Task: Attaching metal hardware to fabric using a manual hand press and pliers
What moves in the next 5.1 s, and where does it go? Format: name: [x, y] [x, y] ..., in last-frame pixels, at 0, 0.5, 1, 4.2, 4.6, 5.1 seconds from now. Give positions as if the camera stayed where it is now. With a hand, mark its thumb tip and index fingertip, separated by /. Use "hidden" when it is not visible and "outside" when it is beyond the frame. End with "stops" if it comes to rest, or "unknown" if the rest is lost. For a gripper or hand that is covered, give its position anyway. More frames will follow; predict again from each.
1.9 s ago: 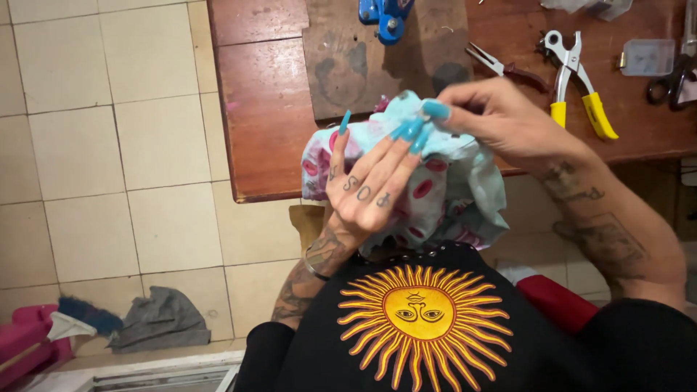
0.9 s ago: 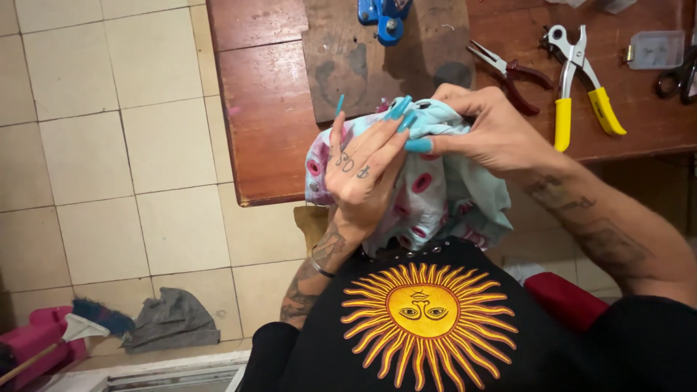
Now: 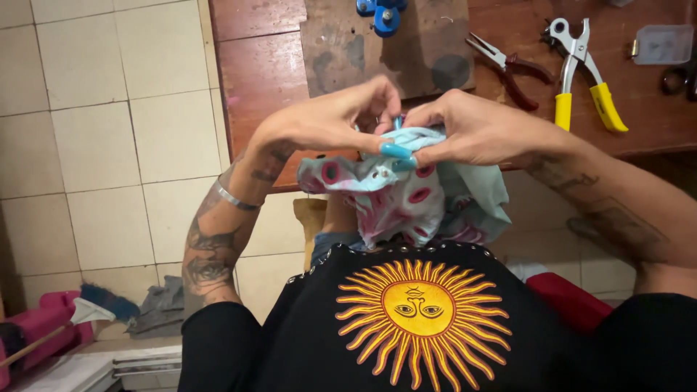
light blue and pink garment with eyelets: [412, 187] [405, 157] [408, 157] [437, 150] [427, 156] [442, 152]
left hand: [391, 151]/[393, 120] [391, 75]/[388, 79] [402, 116]/[392, 116] [414, 137]/[415, 124] [440, 143]/[422, 144] [432, 142]/[415, 146]
right hand: [410, 165]/[411, 164] [407, 92]/[401, 85] [411, 114]/[411, 108] unknown

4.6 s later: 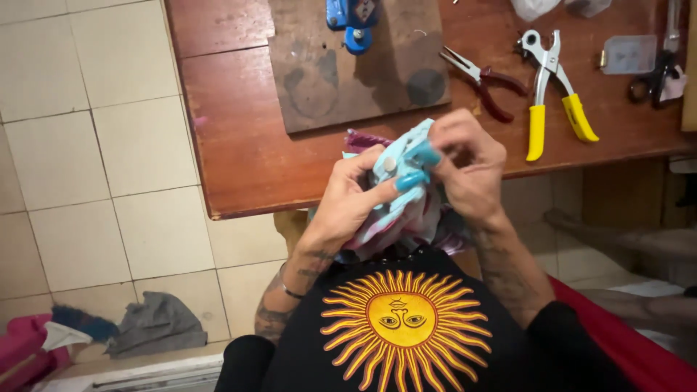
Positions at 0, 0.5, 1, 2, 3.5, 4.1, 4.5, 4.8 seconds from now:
light blue and pink garment with eyelets: [403, 196] [418, 189] [416, 188] [407, 188] [408, 177] stops
left hand: [416, 183]/[397, 183] [407, 179]/[390, 182] [408, 179]/[394, 179] [428, 177]/[411, 187] [414, 180]/[401, 194] stops
right hand: [426, 148]/[430, 145] [460, 119]/[466, 113] [475, 127]/[483, 126] [439, 159]/[439, 150] [443, 158]/[438, 153] [442, 160]/[431, 157] [443, 158]/[433, 160] [437, 155]/[426, 156]

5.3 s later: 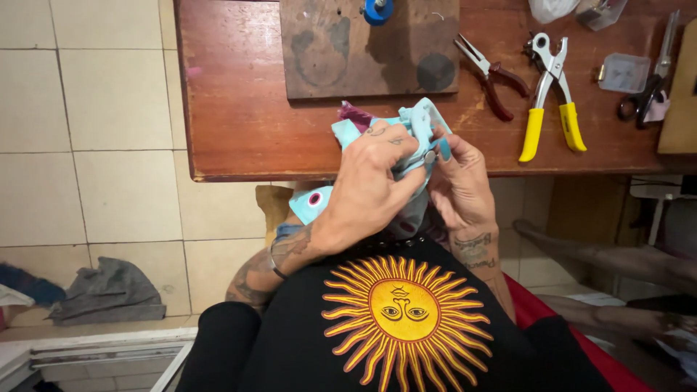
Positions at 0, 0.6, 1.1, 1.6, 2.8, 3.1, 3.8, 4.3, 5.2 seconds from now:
light blue and pink garment with eyelets: [412, 163] [407, 168] [399, 192] [386, 149] [375, 108] [370, 104] [387, 109] [384, 110] [378, 110]
left hand: [420, 165]/[409, 172] [410, 173]/[400, 181] [392, 166]/[392, 163] [374, 88]/[378, 80] outside outside outside outside outside
right hand: [437, 148]/[435, 148] [421, 154]/[434, 144] [433, 115]/[406, 95] [405, 54]/[403, 57] outside outside outside outside/[412, 3] outside/[410, 9]

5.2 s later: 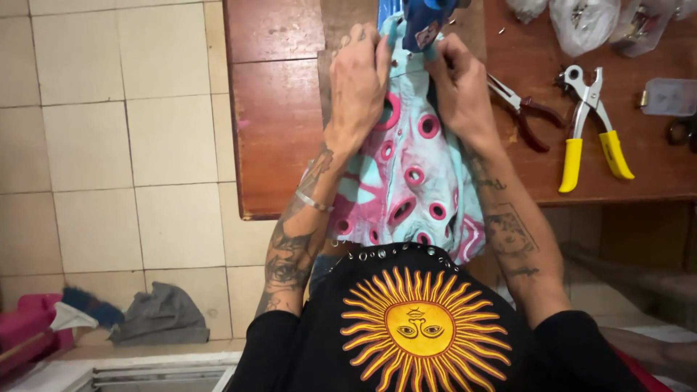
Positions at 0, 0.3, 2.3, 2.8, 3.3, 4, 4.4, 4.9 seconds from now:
metal lever of blue hand press: hidden hidden hidden [517, 29] [472, 110] outside stops
left hand: [386, 36]/[379, 51] [384, 40]/[378, 40] [417, 70]/[418, 46] [417, 67]/[417, 42] [417, 66]/[417, 38] [384, 67]/[373, 22] [388, 59]/[361, 62] [403, 49]/[401, 70]

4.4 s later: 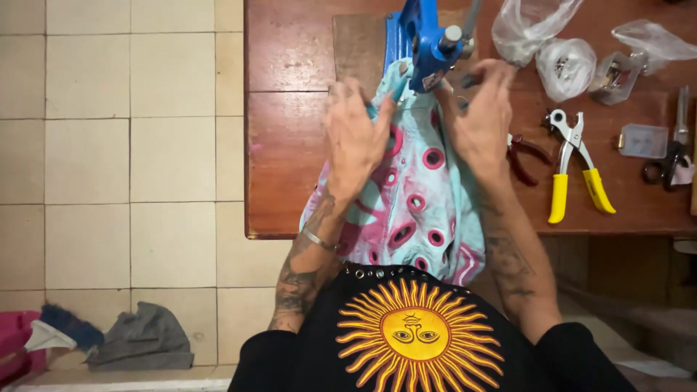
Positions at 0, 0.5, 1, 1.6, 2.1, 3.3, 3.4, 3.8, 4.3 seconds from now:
light blue and pink garment with eyelets: [412, 185] [415, 189] [408, 202] [423, 231] [433, 244] [425, 268] [424, 268] [426, 268] [440, 246]
left hand: [390, 92]/[366, 94] [404, 85]/[402, 103] [400, 167]/[382, 120] [425, 191]/[426, 196] [429, 187]/[438, 198] [473, 227]/[463, 225] [462, 222]/[457, 221] [451, 221]/[453, 214] [419, 267]/[417, 247]
right hand: [441, 80]/[467, 78] [431, 84]/[427, 98] [428, 165]/[436, 170] [445, 220]/[462, 198] [464, 189]/[443, 177] [464, 232]/[437, 222] [465, 232]/[455, 240] [466, 236]/[458, 230] [438, 251]/[433, 245]

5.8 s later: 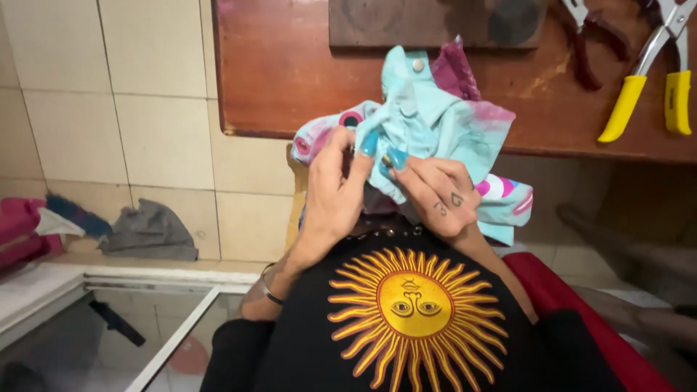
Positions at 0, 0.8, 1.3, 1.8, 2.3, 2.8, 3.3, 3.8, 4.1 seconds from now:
light blue and pink garment with eyelets: [419, 136] [412, 132] [408, 138] [417, 135] [410, 130] [407, 129] [405, 139] [410, 138] [421, 138]
small metal fastener piece: [388, 161] [403, 150] [406, 143] [408, 137] [410, 132] [414, 118] hidden hidden hidden
left hand: [369, 152]/[367, 159] [362, 138]/[364, 134] [374, 142]/[376, 133] [393, 113]/[401, 110] [387, 102]/[397, 102] [375, 97]/[386, 99] [379, 107]/[390, 106] [373, 103]/[383, 104] [377, 115]/[381, 121]
right hand: [396, 172]/[393, 172] [411, 152]/[414, 155] [408, 137]/[411, 133] [433, 121]/[447, 120] [409, 134]/[416, 128] [427, 119]/[421, 113] [413, 129]/[421, 128] [447, 108]/[445, 109] [566, 10]/outside

